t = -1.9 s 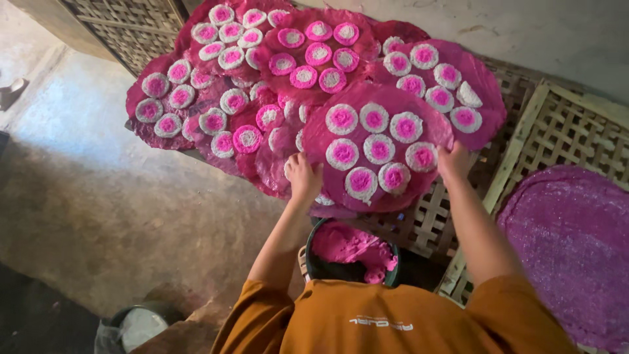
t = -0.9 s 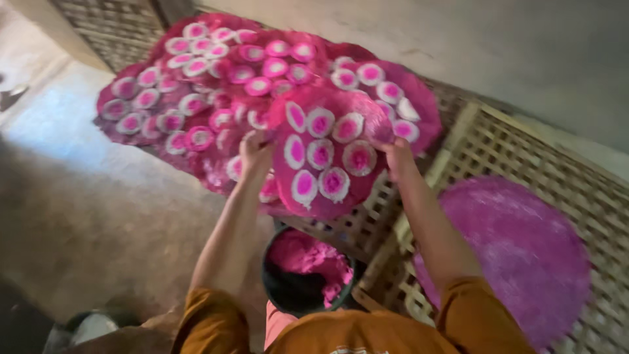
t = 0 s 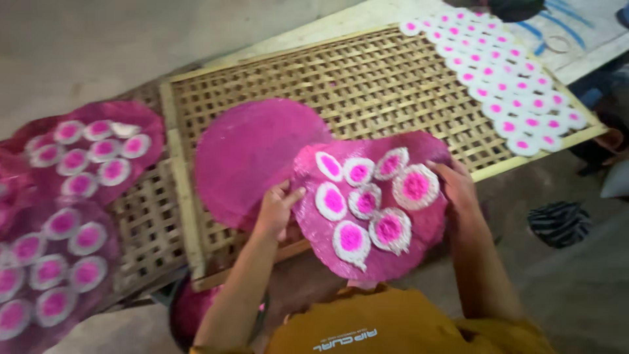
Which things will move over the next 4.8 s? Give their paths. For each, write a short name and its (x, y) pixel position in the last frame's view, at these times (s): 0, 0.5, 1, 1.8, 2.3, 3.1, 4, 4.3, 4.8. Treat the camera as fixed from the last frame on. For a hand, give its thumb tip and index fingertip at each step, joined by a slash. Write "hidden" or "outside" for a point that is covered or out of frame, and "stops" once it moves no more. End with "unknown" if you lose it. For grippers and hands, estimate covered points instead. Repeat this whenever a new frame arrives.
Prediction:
round pink plastic sheet: (371, 205) (368, 113) (355, 99) stops
white cracker with pink center: (391, 163) (405, 79) (384, 62) (420, 9) stops
white cracker with pink center: (359, 171) (369, 82) (360, 64) (360, 64) (360, 64) (420, 25) (432, 22) (426, 22) (426, 22)
white cracker with pink center: (416, 186) (411, 113) (404, 104) (404, 104) (404, 104) (404, 104) (408, 101) (421, 80) (427, 41)
white cracker with pink center: (329, 166) (335, 91) (321, 80) stops
white cracker with pink center: (365, 201) (374, 109) (368, 104) (360, 97) stops
white cracker with pink center: (390, 230) (391, 132) (380, 113) stops
white cracker with pink center: (351, 241) (360, 138) (349, 120) stops
white cracker with pink center: (331, 201) (337, 119) (327, 102) stops
left hand: (305, 189)/(310, 179) (327, 94)/(311, 83) (380, 78)/(381, 61) (412, 10)/(410, 7) (381, 26)/(372, 16) (431, 9)/(426, 4) (412, 90)/(406, 84) (428, 62)/(422, 57) (353, 52)/(333, 49)
right hand: (430, 162)/(425, 154) (436, 90)/(440, 75) (393, 69)/(388, 62) (425, 5)/outside outside (425, 25)/(419, 26) (438, 16)/(436, 4) (433, 18)/(430, 18) (430, 38)/(428, 30)

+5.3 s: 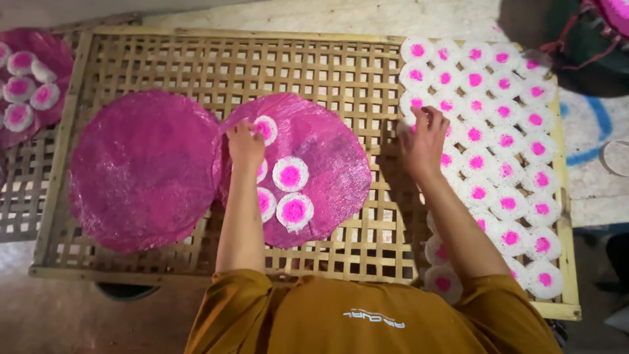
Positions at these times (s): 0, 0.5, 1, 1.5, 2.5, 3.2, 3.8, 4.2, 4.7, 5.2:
white cracker with pink center: (262, 130) (355, 149) (410, 163) (418, 157) stops
white cracker with pink center: (290, 174) (290, 174) (287, 180) (359, 212) (419, 185) stops
white cracker with pink center: (295, 210) (295, 210) (295, 210) (295, 210) (375, 229) (429, 219) (419, 215) stops
white cracker with pink center: (262, 204) (262, 204) (262, 204) (262, 204) (262, 204) (275, 219) (396, 246) (413, 247) (418, 243) (418, 243)
white cracker with pink center: (258, 170) (258, 170) (258, 170) (258, 170) (258, 170) (258, 170) (252, 171) (250, 170) (379, 261) (427, 278)
left hand: (260, 132)/(250, 126) (358, 163)/(354, 131) (288, 180)/(274, 161) (364, 235)/(356, 210) (315, 241)/(310, 219) (267, 224)/(272, 209) (255, 175)/(239, 156) (247, 170)/(235, 160) (371, 288)/(373, 260) (250, 179)/(226, 157)
right hand: (406, 131)/(413, 109) (367, 140)/(351, 139) (414, 163)/(415, 149) (367, 202)/(359, 199) (379, 238)/(382, 222) (430, 220)/(445, 206) (399, 253)/(405, 239) (419, 252)/(430, 237) (391, 259)/(382, 251) (427, 281)/(439, 264)

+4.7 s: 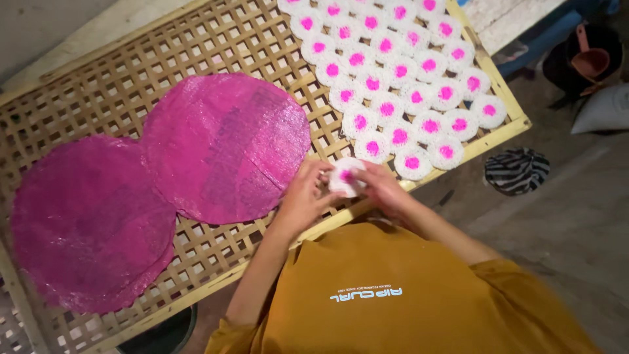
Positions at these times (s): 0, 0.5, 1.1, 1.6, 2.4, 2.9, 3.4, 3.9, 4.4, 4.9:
round pink plastic sheet: (226, 148) (237, 143) (136, 187) (108, 220) stops
white cracker with pink center: (346, 177) (394, 171) (390, 175) hidden hidden hidden (378, 154) stops
white cracker with pink center: hidden hidden (243, 100) (243, 100) outside outside stops
white cracker with pink center: hidden hidden (212, 121) (212, 121) (198, 102) (203, 19) (268, 15) (285, 8) stops
white cracker with pink center: hidden hidden (264, 127) (264, 127) (264, 127) (264, 127) (253, 122) (272, 99) (286, 33) (279, 18)
left hand: (344, 196)/(335, 174) (197, 172)/(162, 163) (66, 238)/(27, 234) (30, 284)/outside (207, 109)/(196, 102) (213, 27)/(207, 17) (244, 123)/(235, 107) (274, 83)/(273, 85) (285, 43)/(279, 32) (232, 122)/(214, 105)
right hand: (354, 169)/(345, 168) (393, 171)/(395, 152) (391, 157)/(394, 140) (260, 121)/(254, 111) outside outside/(229, 27) (273, 11)/(267, 0) (273, 68)/(277, 97) (295, 34)/(290, 20) (291, 35)/(287, 10)

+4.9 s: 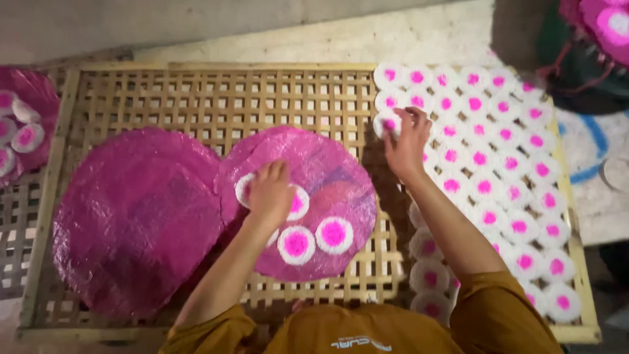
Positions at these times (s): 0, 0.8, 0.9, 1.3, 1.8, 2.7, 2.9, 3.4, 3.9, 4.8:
white cracker with pink center: (387, 125) (395, 138) stops
white cracker with pink center: (294, 202) (375, 171) (380, 162) (397, 164) stops
white cracker with pink center: (334, 235) (334, 235) (334, 235) (334, 235) (360, 239) (399, 186) (408, 185) stops
white cracker with pink center: (296, 245) (296, 245) (296, 245) (296, 245) (296, 245) (314, 253) (334, 260) (403, 208) (413, 212) (413, 212)
white cracker with pink center: (250, 190) (250, 190) (250, 190) (250, 190) (250, 190) (250, 190) (250, 190) (272, 192) (348, 225) (415, 236)
white cracker with pink center: (261, 231) (261, 231) (261, 231) (261, 231) (261, 231) (261, 231) (261, 231) (261, 231) (261, 231) (297, 237)
left hand: (294, 187)/(285, 162) (366, 170)/(366, 157) (374, 160)/(372, 149) (361, 182)/(360, 166) (352, 253)/(350, 241) (315, 248)/(309, 226) (338, 268)/(335, 259) (272, 200)/(258, 180) (349, 238)/(347, 202) (295, 245)/(296, 231)
right hand: (388, 133)/(396, 112) (386, 168)/(385, 156) (392, 157)/(393, 145) (402, 161)/(412, 141) (376, 241)/(369, 241) (406, 185)/(414, 163) (373, 246)/(370, 254) (405, 205)/(410, 193) (366, 223)/(356, 217) (369, 263)/(362, 249)

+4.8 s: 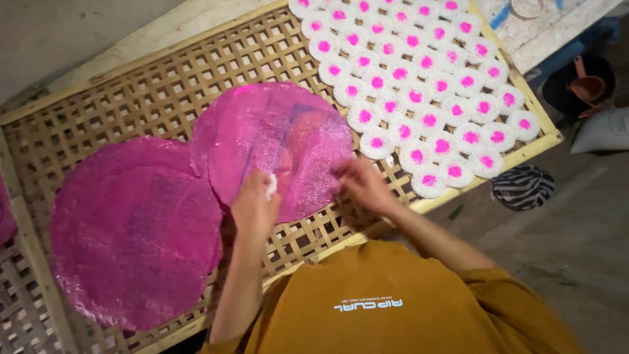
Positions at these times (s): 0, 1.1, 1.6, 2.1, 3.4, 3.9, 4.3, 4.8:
printed pink plastic sheet: (272, 152) (287, 177) (153, 238) (135, 239) stops
white cracker with pink center: (270, 186) (382, 176) (383, 183) hidden hidden hidden hidden hidden
pink cracker with white center: hidden hidden (320, 161) (315, 168) (399, 192) stops
pink cracker with white center: hidden (250, 102) (250, 102) (250, 102) (250, 102) (250, 102) (246, 94) (253, 60)
pink cracker with white center: hidden (240, 130) (240, 130) (240, 130) (240, 130) (238, 121) (236, 124) (236, 96)
left hand: (274, 197)/(269, 185) (248, 203)/(237, 179) (92, 302)/(81, 273) (198, 244)/(191, 225) (309, 185)/(308, 169) (246, 127)/(230, 114) (236, 124)/(221, 114) (239, 105)/(227, 94)
right hand: (347, 184)/(336, 176) (385, 172)/(390, 156) (383, 166)/(386, 148) (323, 177)/(319, 171) (401, 190)/(407, 171) (274, 112)/(267, 104) (246, 102)/(252, 95) (261, 58)/(257, 61)

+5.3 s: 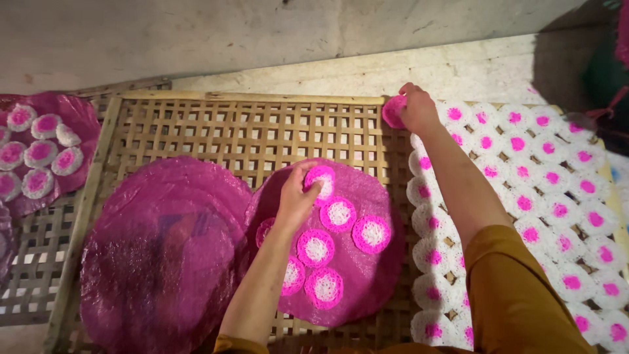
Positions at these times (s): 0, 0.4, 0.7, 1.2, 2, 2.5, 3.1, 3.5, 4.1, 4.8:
round pink plastic sheet: (324, 242) (324, 242) (324, 242) (324, 242) (332, 240) (306, 233) (294, 222) stops
pink cracker with white center: (319, 182) (336, 156) (377, 146) (390, 139) (406, 148) stops
pink cracker with white center: (338, 213) (338, 213) (338, 213) (336, 213) (401, 167) (405, 174) stops
pink cracker with white center: (371, 234) (371, 234) (371, 234) (371, 234) (371, 234) (371, 234) (344, 195) (390, 209) (399, 204) (405, 212)
pink cracker with white center: (316, 248) (316, 248) (316, 248) (316, 248) (316, 248) (316, 248) (316, 248) (316, 248) (295, 236) (396, 243)
left hand: (323, 183)/(317, 165) (344, 167)/(341, 145) (341, 209)/(339, 185) (328, 214)/(324, 206) (288, 193)/(279, 179) (249, 191)/(244, 180) (341, 201)/(325, 184) (364, 236)/(358, 204) (288, 232)/(281, 218) (316, 296)/(311, 261)
right hand: (401, 108)/(403, 92) (371, 131)/(363, 143) (381, 143)/(379, 132) (395, 139)/(397, 120) (411, 165)/(408, 144) (386, 142)/(380, 126) (363, 219)/(359, 209) (396, 205)/(391, 196) (409, 204)/(411, 186) (401, 250)/(401, 231)

